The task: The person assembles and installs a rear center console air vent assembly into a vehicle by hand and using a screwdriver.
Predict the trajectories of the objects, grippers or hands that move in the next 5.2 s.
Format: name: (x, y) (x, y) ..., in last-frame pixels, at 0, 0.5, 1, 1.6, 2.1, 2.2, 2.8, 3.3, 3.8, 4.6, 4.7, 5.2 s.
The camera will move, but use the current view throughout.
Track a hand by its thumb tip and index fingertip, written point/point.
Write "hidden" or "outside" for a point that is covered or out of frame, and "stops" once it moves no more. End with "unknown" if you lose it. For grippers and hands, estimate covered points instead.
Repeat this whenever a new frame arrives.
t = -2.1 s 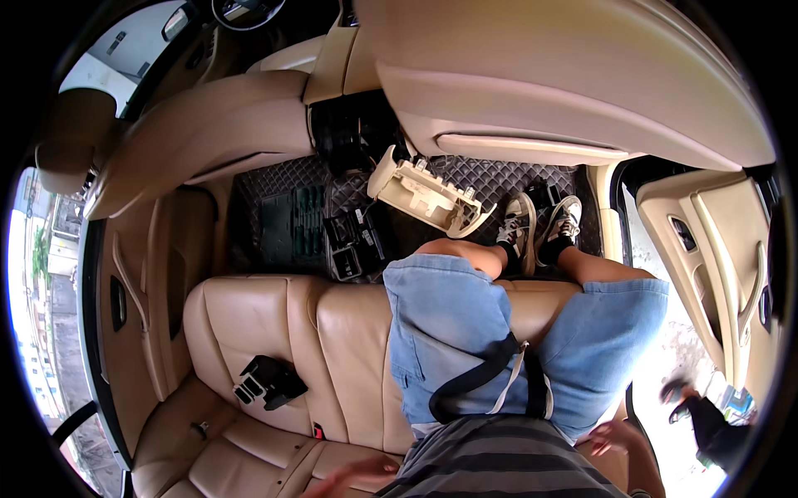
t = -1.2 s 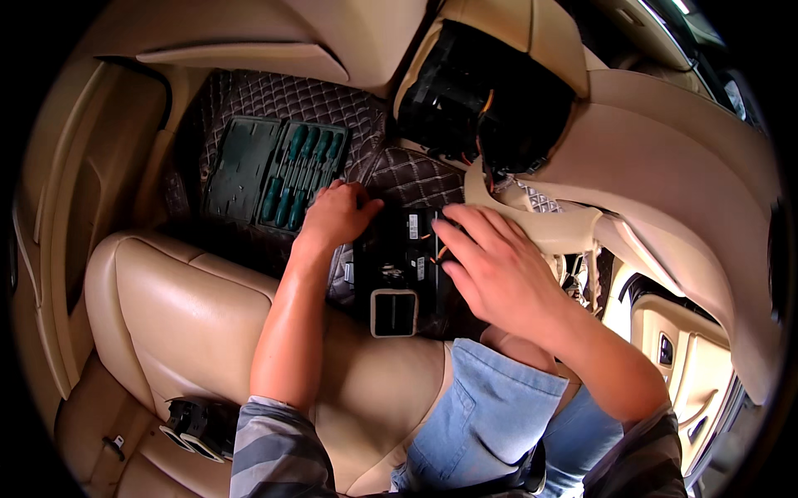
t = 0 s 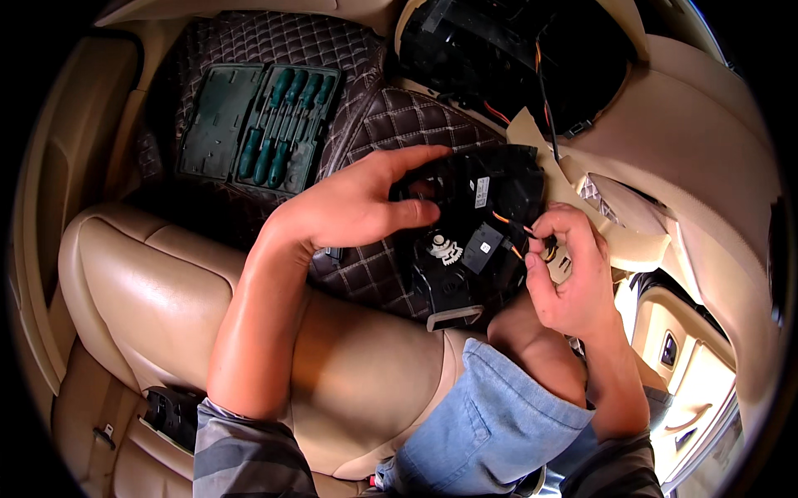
black vent housing with white gears: (468, 230) (462, 231) (427, 197) (430, 200) (445, 195) (440, 198) (464, 206) (480, 208) (468, 207) (447, 197) stops
green-handled screwdriver: hidden hidden (540, 266) (536, 272) (535, 273) (540, 292) (544, 287) (530, 278) (522, 275) (513, 255) (513, 256) (541, 256)
left hand: (438, 221)/(449, 156) (429, 217)/(446, 181) (388, 168)/(391, 135) (391, 177)/(408, 136) (407, 168)/(424, 136) (403, 169)/(421, 137) (444, 191)/(459, 146) (446, 202)/(465, 162) (433, 199)/(448, 157) (405, 184)/(428, 145) (402, 182)/(428, 144) (423, 189)/(437, 148)
right hand: (528, 262)/(537, 237) (504, 234)/(513, 221) (554, 286)/(554, 239) (503, 273)/(499, 254) (542, 281)/(545, 267) (551, 314)/(554, 299) (551, 320)/(550, 284) (536, 305)/(536, 276) (529, 296)/(519, 283) (521, 277)/(513, 261) (519, 275)/(512, 257) (542, 282)/(547, 258)

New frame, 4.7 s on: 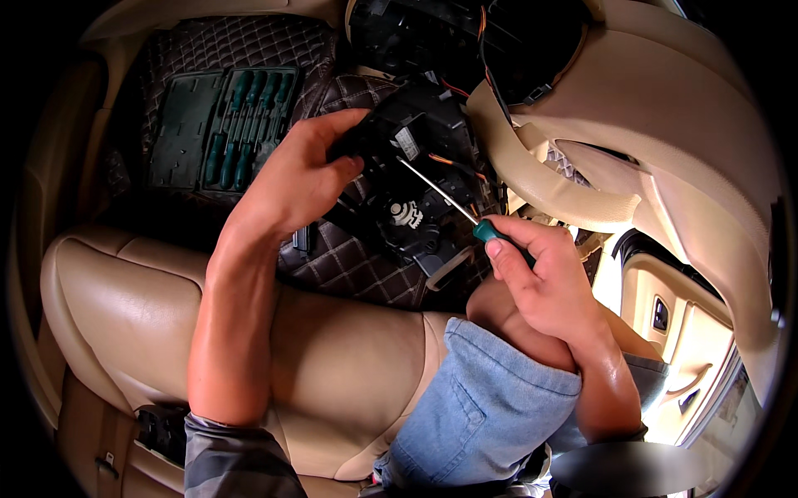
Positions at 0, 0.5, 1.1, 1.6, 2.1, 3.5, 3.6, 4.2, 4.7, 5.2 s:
black vent housing with white gears: (409, 181) (414, 184) (414, 193) (413, 202) (423, 223) (423, 231) (419, 223) (408, 202) (404, 204) (380, 192)
green-handled screwdriver: (480, 227) (509, 223) (471, 200) (468, 207) (492, 184) (475, 197) (480, 196) (541, 196) (544, 189) (580, 190)
left hand: (358, 165)/(381, 125) (379, 169)/(391, 128) (385, 166)/(394, 145) (407, 174)/(373, 149) (407, 140)/(400, 163) (396, 151)/(405, 181) (390, 144)/(399, 177) (383, 190)/(358, 165) (368, 198)/(358, 169) (360, 203)/(354, 171)
right hand: (489, 245)/(480, 228) (514, 249)/(516, 224) (483, 212)/(490, 188) (475, 219)/(480, 197) (466, 208)/(485, 201) (467, 214)/(477, 193) (471, 212)/(480, 192) (505, 205)/(506, 189) (522, 193)/(526, 196) (549, 193)/(545, 197)

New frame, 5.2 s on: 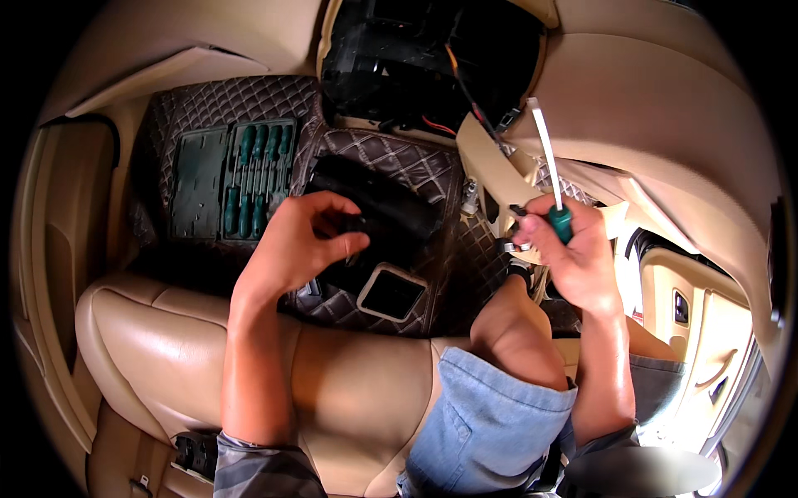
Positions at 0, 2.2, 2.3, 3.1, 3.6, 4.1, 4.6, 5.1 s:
black vent housing with white gears: (374, 237) (362, 240) (362, 240) (362, 240) (362, 240) (334, 216) (313, 224) (584, 388)
green-handled screwdriver: (559, 208) (485, 212) (481, 215) (440, 232) (498, 282) (601, 279) (623, 259) (683, 367)
small black module with wire harness: (520, 218) (407, 211) (406, 212) (407, 219) (419, 210) (427, 204) stops
left hand: (358, 248)/(349, 220) (403, 203)/(408, 180) (403, 204)/(407, 182) (403, 195)/(406, 208) (400, 207)/(385, 183) (314, 223)/(263, 197) (256, 228)/(254, 230) (581, 413)/(553, 396)
right hand: (528, 217)/(526, 221) (454, 215)/(460, 218) (454, 216)/(461, 217) (438, 231)/(438, 223) (494, 272)/(497, 249) (606, 293)/(613, 287) (626, 272)/(628, 257) (699, 386)/(657, 345)

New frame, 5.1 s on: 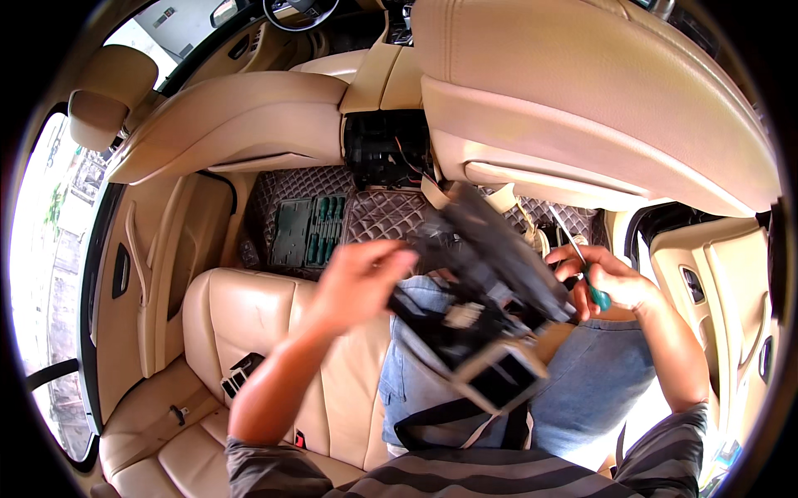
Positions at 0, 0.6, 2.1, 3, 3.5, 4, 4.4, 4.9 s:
black vent housing with white gears: (480, 299) (592, 267) (552, 244) stops
green-handled screwdriver: (586, 271) (624, 279) (605, 264) (562, 354) (562, 356) (558, 355) (551, 361) (539, 365)
black air vent grille assembly: (243, 376) (243, 376) (243, 376) (260, 381) (252, 379) (245, 334) (286, 312) (311, 294)
left hand: (404, 255)/(405, 261) (411, 245)/(394, 236) (549, 239)/(546, 232) (263, 386)/(238, 397) (281, 390)/(265, 388) (194, 393)/(207, 372) (228, 367)/(234, 350) (240, 357)/(255, 332)
right hand: (597, 274)/(561, 267) (611, 279)/(614, 286) (605, 278)/(600, 279) (561, 374)/(562, 363) (558, 375)/(561, 357) (560, 378)/(568, 359) (550, 381)/(561, 359) (540, 377)/(551, 359)

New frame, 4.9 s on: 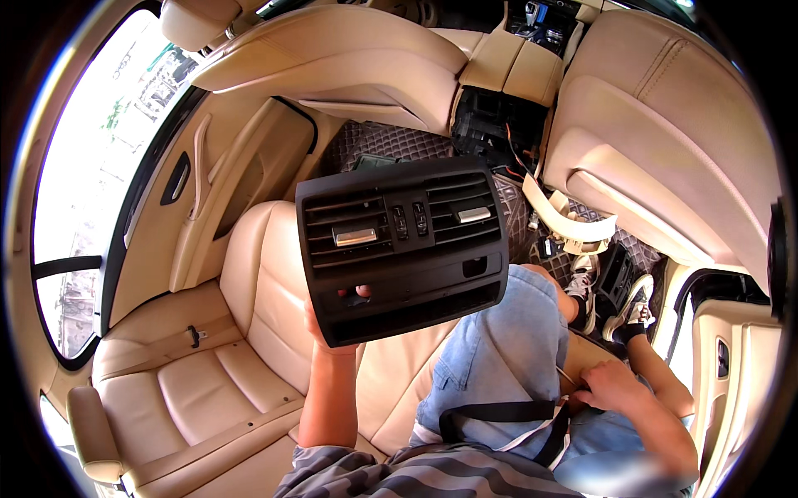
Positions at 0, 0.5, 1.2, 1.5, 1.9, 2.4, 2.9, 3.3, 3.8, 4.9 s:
black air vent grille assembly: (403, 249) (397, 326) (630, 349) (622, 358) (616, 357) (612, 368) (522, 205) (460, 152) (460, 153) (495, 204)
beige console trim panel: (567, 222) (567, 222) (567, 222) (573, 222) (565, 218) (482, 173) (477, 156) (474, 136) (483, 142) (479, 158)
small black module with wire harness: (534, 222) (534, 222) hidden hidden hidden hidden hidden hidden hidden (450, 183)
left hand: (308, 291)/(335, 270) (331, 328)/(351, 319) (565, 263)/(565, 253) (558, 246)/(568, 220) (542, 230)/(544, 208) (435, 166)/(432, 162) (435, 155)/(431, 153) (432, 157)/(436, 153) (437, 181)/(433, 178) (461, 181)/(417, 159)
right hand: (578, 397)/(592, 384) (543, 402)/(549, 359) (657, 388)/(660, 362) (652, 395)/(644, 372) (647, 393)/(651, 369) (653, 434)/(671, 389) (604, 242)/(614, 212) (528, 164)/(532, 153) (519, 166)/(530, 153) (561, 236)/(575, 208)

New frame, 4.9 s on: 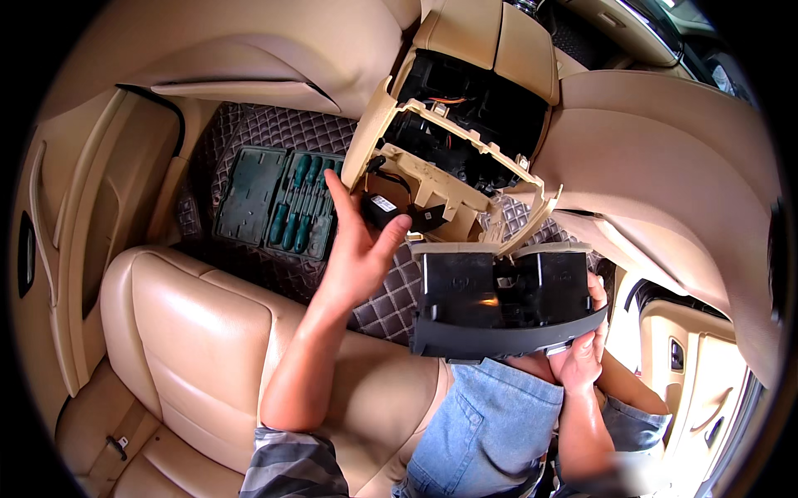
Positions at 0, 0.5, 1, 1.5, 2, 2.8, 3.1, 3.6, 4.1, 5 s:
black air vent grille assembly: (505, 301) (522, 284) (514, 279) (512, 288) (505, 296) (422, 319) stops
beige console trim panel: (443, 181) (445, 183) (443, 184) (442, 182) (441, 194) (426, 231) (424, 256) (421, 240) (395, 230) (412, 231)
small black module with wire harness: (380, 208) (400, 220) (404, 211) (414, 220) (398, 231) (431, 243) (445, 248) (456, 210) (494, 236) (502, 256)
left hand: (412, 220)/(328, 175) (413, 228)/(392, 214) (415, 237)/(402, 198) (419, 241)/(408, 193) (416, 233)/(383, 197) (401, 216)/(399, 209) (399, 240)/(402, 220) (415, 227)/(421, 226) (379, 224)/(368, 213) (394, 217)/(397, 210)
right hand: (590, 340)/(586, 270) (596, 317)/(585, 263) (603, 310)/(584, 264) (602, 316)/(583, 263) (580, 334)/(579, 266) (575, 325)/(545, 306) (437, 216)/(431, 211) (456, 162)/(452, 175) (506, 203)/(498, 205) (486, 310)/(506, 213)

